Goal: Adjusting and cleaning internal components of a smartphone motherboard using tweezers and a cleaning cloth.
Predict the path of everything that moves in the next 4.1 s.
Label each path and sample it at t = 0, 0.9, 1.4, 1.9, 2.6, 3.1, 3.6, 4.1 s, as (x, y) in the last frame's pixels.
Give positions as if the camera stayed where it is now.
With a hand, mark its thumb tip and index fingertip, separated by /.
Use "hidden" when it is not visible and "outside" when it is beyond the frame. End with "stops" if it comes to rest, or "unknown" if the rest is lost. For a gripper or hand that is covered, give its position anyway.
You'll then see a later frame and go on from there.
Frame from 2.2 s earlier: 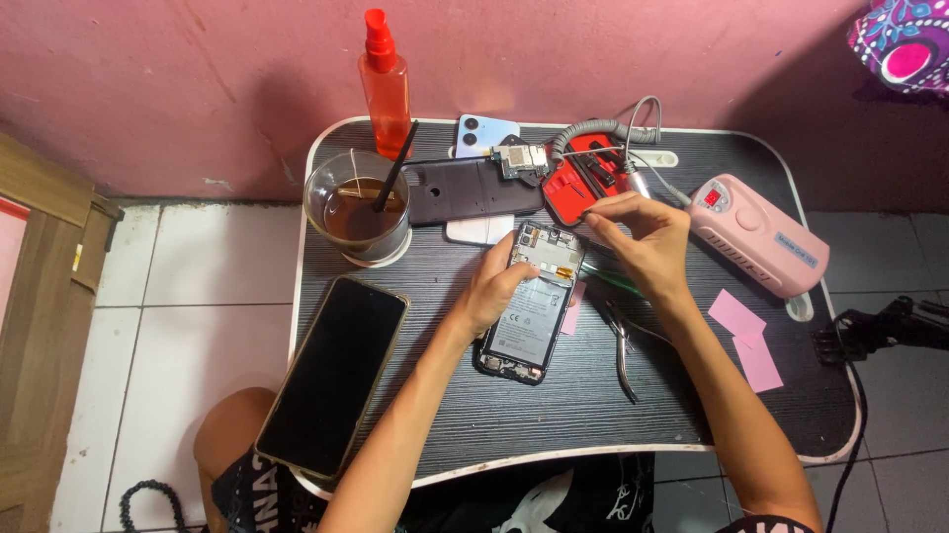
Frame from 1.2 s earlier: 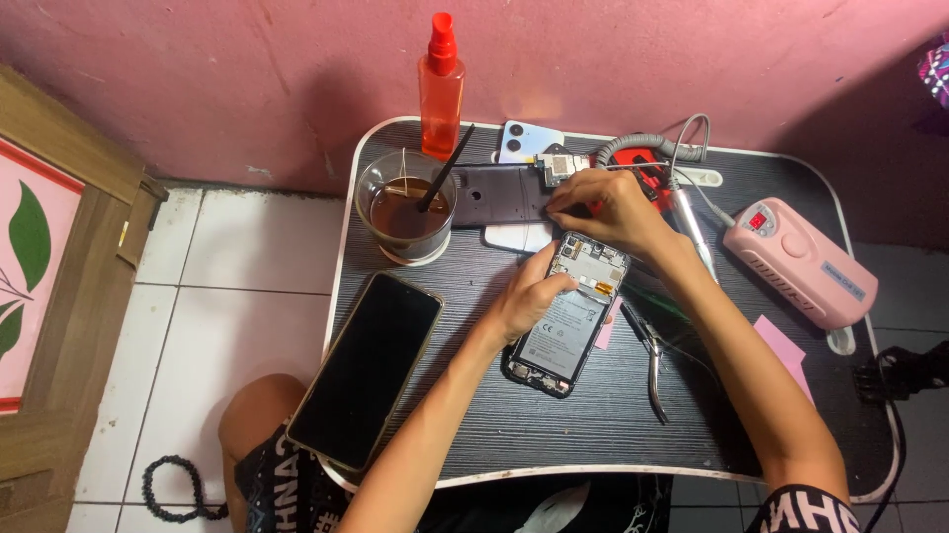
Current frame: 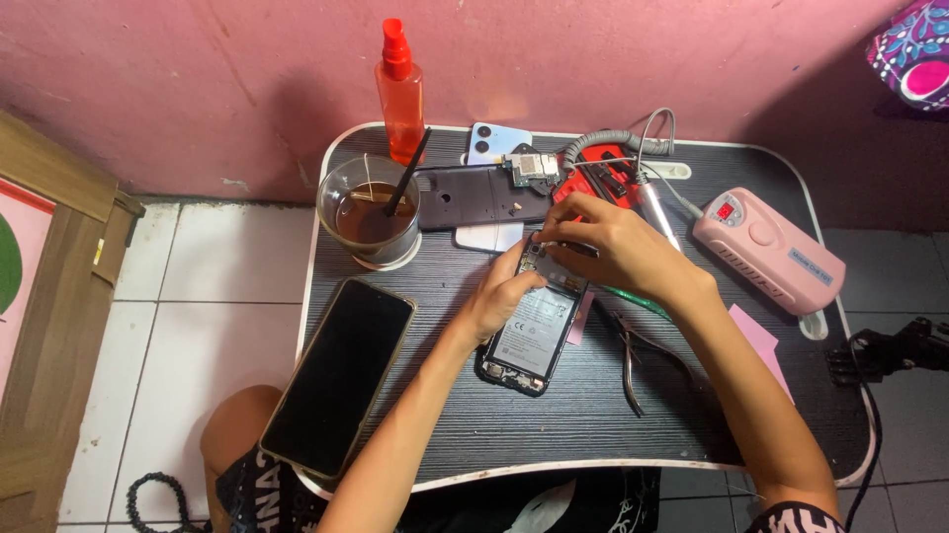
tiny metallic phone component: hidden hidden hidden (553, 247) (532, 200) (522, 205) (526, 211) (526, 211)
left hand: (546, 275)/(560, 247) (547, 283)/(557, 262) (546, 285)/(559, 266) (547, 280)/(557, 264) (546, 287)/(556, 270) (546, 285)/(555, 269) (545, 279)/(556, 257) (531, 281)/(546, 260)
right hand: (551, 252)/(544, 243) (553, 253)/(548, 248) (556, 253)/(549, 250) (556, 254)/(557, 250) (534, 210)/(532, 197) (530, 209)/(524, 198) (553, 233)/(541, 225) (558, 262)/(545, 259)

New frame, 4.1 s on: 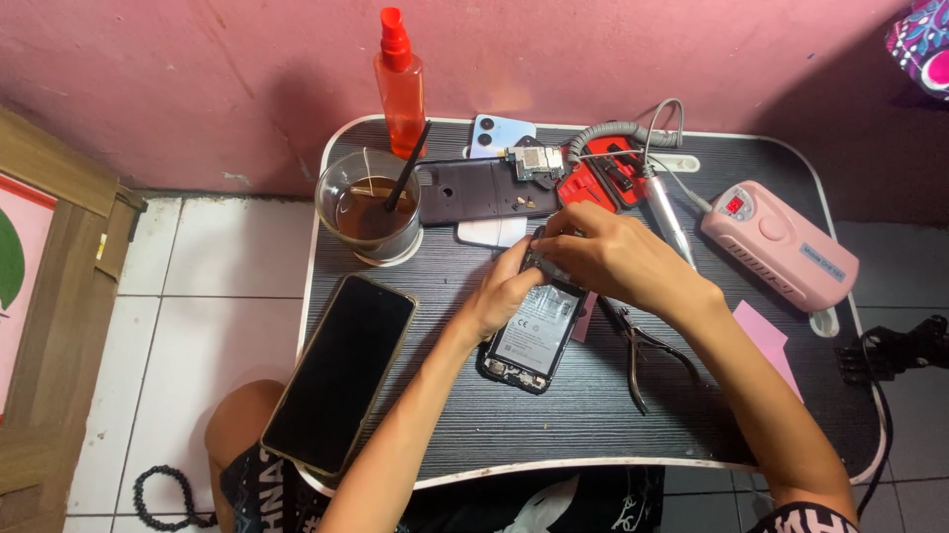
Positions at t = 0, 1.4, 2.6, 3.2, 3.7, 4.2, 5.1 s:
pink cleaning wipe: (586, 317) (586, 317) (586, 317) (586, 317) (582, 298) (647, 213) (583, 269)
small square camera module: hidden (572, 197) (471, 191) stops
left hand: (534, 277)/(550, 255) (533, 279)/(544, 260) (557, 279)/(567, 254) (565, 281)/(568, 260) (540, 271)/(545, 248) (550, 271)/(564, 253) (564, 286)/(553, 253)
right hand: (562, 257)/(549, 255) (571, 204)/(569, 196) (633, 204)/(636, 194) (670, 346)/(671, 327) (571, 328)/(584, 318) (651, 238)/(673, 247) (591, 281)/(593, 297)

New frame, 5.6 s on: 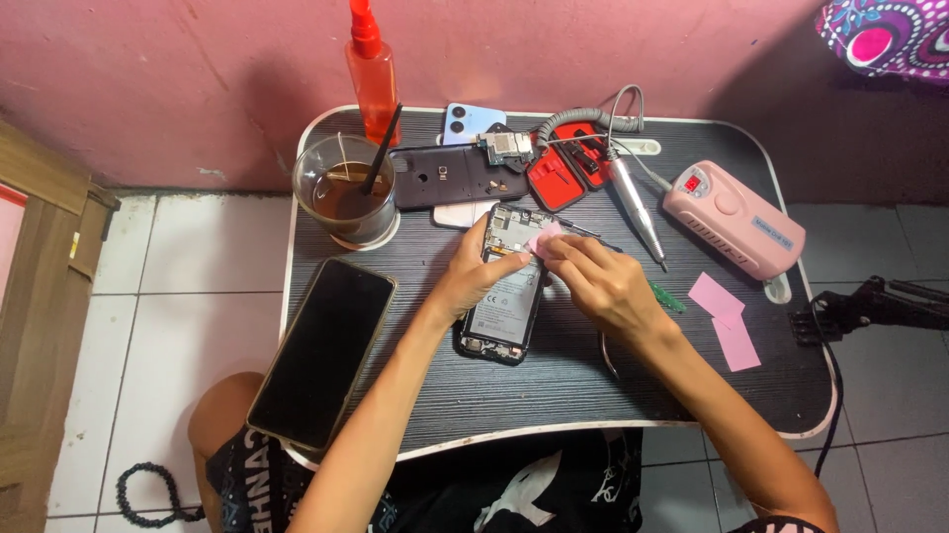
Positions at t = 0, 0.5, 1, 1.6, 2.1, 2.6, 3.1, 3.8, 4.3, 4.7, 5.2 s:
right hand: (555, 255)/(552, 265) (566, 245)/(552, 257) (564, 249)/(547, 263) (573, 236)/(554, 231) (573, 232)/(551, 206) (582, 233)/(564, 202) (589, 250)/(561, 226) (572, 245)/(547, 217) (573, 240)/(563, 208) (578, 253)/(552, 223) (575, 236)/(582, 194)

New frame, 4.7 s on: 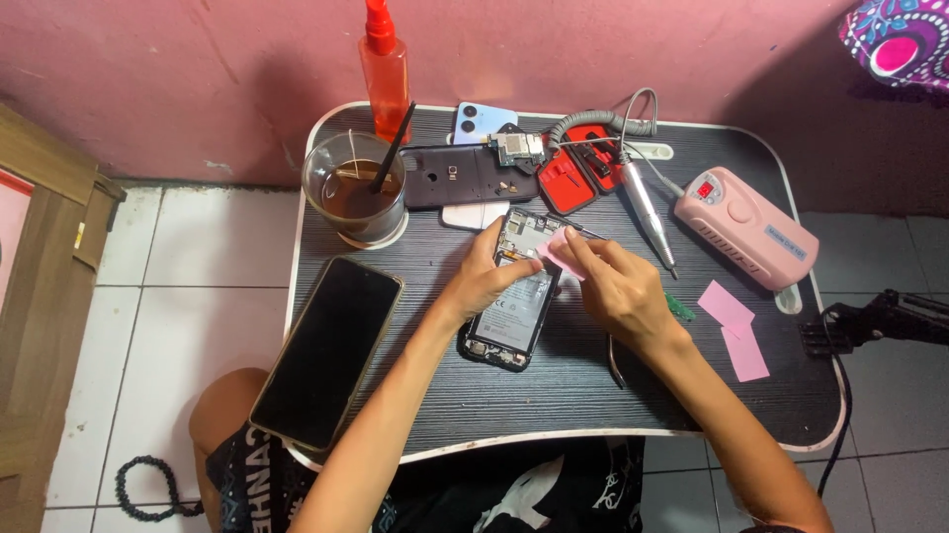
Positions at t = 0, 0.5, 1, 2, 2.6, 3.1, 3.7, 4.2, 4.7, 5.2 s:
pink cleaning wipe: (562, 253) (563, 249) (564, 253) (538, 227) (546, 228) (534, 232) (535, 231) (530, 221) (517, 219) (523, 222)
left hand: (548, 266)/(538, 239) (545, 265)/(536, 238) (547, 264)/(537, 240) (545, 267)/(537, 237) (528, 267)/(520, 239) (545, 266)/(535, 237) (538, 265)/(532, 237) (545, 264)/(537, 230) stops
right hand: (588, 256)/(562, 226) (585, 239)/(594, 197) (590, 253)/(577, 220) (557, 222)/(553, 186) (554, 229)/(561, 176) (552, 234)/(536, 202) (557, 232)/(550, 194) (545, 225)/(551, 178) (543, 221)/(536, 181) (544, 225)/(549, 173)

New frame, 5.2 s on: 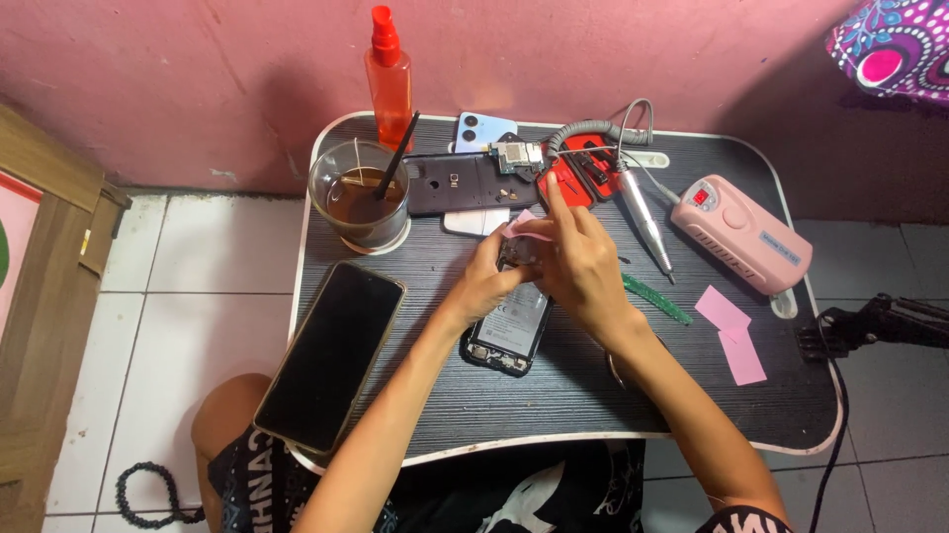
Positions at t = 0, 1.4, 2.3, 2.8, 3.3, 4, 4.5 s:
pink cleaning wipe: (525, 228) (530, 244) (519, 235) (531, 237) (520, 236) (542, 242) (529, 250)
left hand: (547, 269)/(536, 240) (547, 270)/(536, 247) (551, 268)/(546, 244) (548, 270)/(536, 242) (546, 268)/(538, 241) (545, 270)/(538, 241) (528, 269)/(519, 247)
right hand: (545, 231)/(551, 181) (550, 248)/(539, 206) (539, 242)/(534, 201) (545, 244)/(547, 195) (539, 242)/(534, 198) (549, 243)/(572, 184) (542, 254)/(541, 202)

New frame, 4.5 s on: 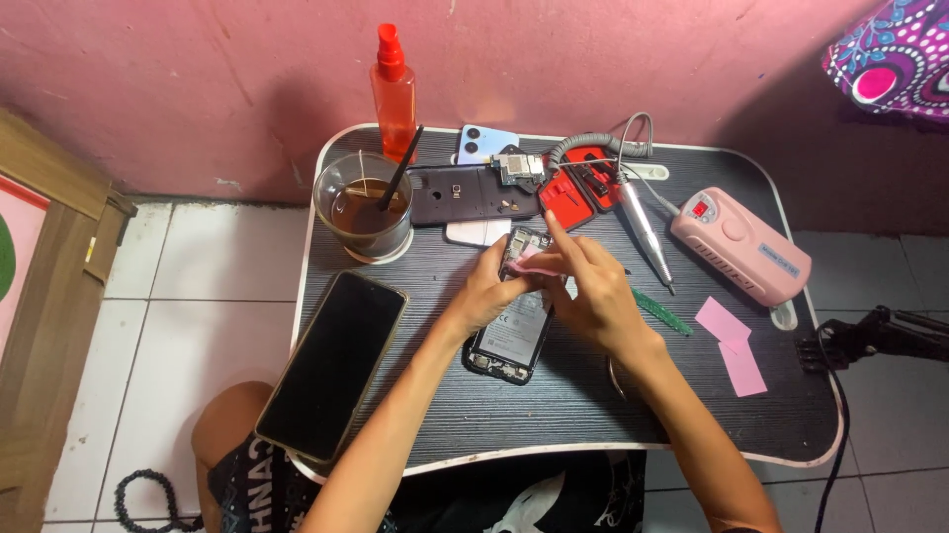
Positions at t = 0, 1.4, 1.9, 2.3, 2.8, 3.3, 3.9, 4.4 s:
right hand: (542, 266)/(541, 215) (533, 265)/(531, 215) (549, 259)/(594, 186) (530, 268)/(548, 208) (540, 267)/(561, 206) (547, 263)/(584, 192) (534, 267)/(566, 199) (559, 255)/(608, 190)

